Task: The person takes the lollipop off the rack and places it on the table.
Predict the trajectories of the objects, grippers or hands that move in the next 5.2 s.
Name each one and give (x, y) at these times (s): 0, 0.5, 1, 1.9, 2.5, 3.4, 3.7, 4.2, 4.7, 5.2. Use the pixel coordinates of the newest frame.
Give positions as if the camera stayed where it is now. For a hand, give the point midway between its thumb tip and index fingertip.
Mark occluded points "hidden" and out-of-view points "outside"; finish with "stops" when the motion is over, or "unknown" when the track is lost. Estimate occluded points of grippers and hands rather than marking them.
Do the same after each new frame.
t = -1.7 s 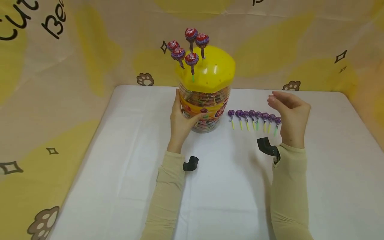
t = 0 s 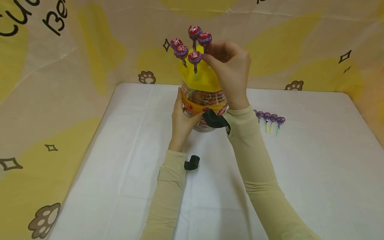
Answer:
purple and red lollipop with yellow stick: (205, 43) (207, 40) (216, 34) (242, 73) (247, 109) (242, 130) stops
right hand: (203, 50) (204, 48) (211, 42) (235, 79) (244, 114) (242, 134) (242, 135) (241, 135) (243, 135) (245, 127)

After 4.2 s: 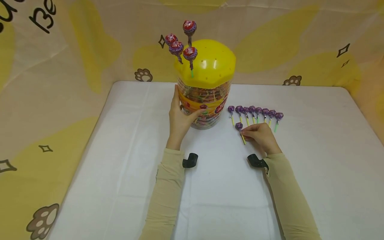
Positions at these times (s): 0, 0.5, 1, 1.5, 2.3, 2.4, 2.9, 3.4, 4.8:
purple and red lollipop with green stick: (190, 58) (190, 58) (190, 58) (190, 58) (190, 58) (190, 58) (190, 58) (189, 58) (210, 60)
right hand: (240, 132) (242, 132) (244, 124) (235, 107) (207, 76) (202, 73) (190, 67) (187, 64) (205, 67)

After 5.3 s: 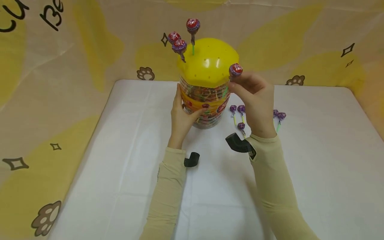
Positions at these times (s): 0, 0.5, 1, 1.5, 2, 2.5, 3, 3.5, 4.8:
purple and red lollipop with green stick: (235, 73) (242, 94) (248, 104) (256, 113) (251, 125) stops
right hand: (228, 79) (237, 99) (246, 110) (253, 118) (251, 128) (249, 129) (249, 129) (253, 124) (241, 78)

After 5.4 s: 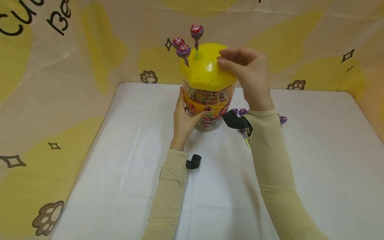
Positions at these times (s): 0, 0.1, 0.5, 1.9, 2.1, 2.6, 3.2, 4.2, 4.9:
purple and red lollipop with green stick: (197, 36) (197, 36) (197, 36) (209, 28) (211, 32) (224, 45) (250, 68) (268, 108) (265, 119)
right hand: (217, 56) (213, 53) (200, 43) (203, 40) (206, 44) (217, 55) (242, 76) (263, 115) (262, 125)

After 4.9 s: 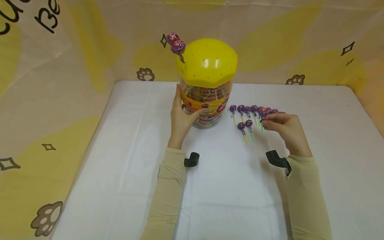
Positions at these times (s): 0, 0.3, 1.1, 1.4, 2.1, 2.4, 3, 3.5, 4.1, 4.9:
purple and red lollipop with green stick: (262, 115) (260, 121) (257, 126) stops
right hand: (260, 121) (260, 125) (258, 130) (258, 129) (258, 129) (260, 126) (256, 110) (241, 87) (207, 61) (178, 46)

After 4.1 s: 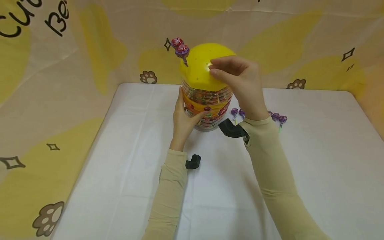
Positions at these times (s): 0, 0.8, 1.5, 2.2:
purple and red lollipop with yellow stick: (183, 53) (182, 52) (185, 50) (193, 46)
right hand: (210, 65) (182, 50) (184, 49) (191, 44)

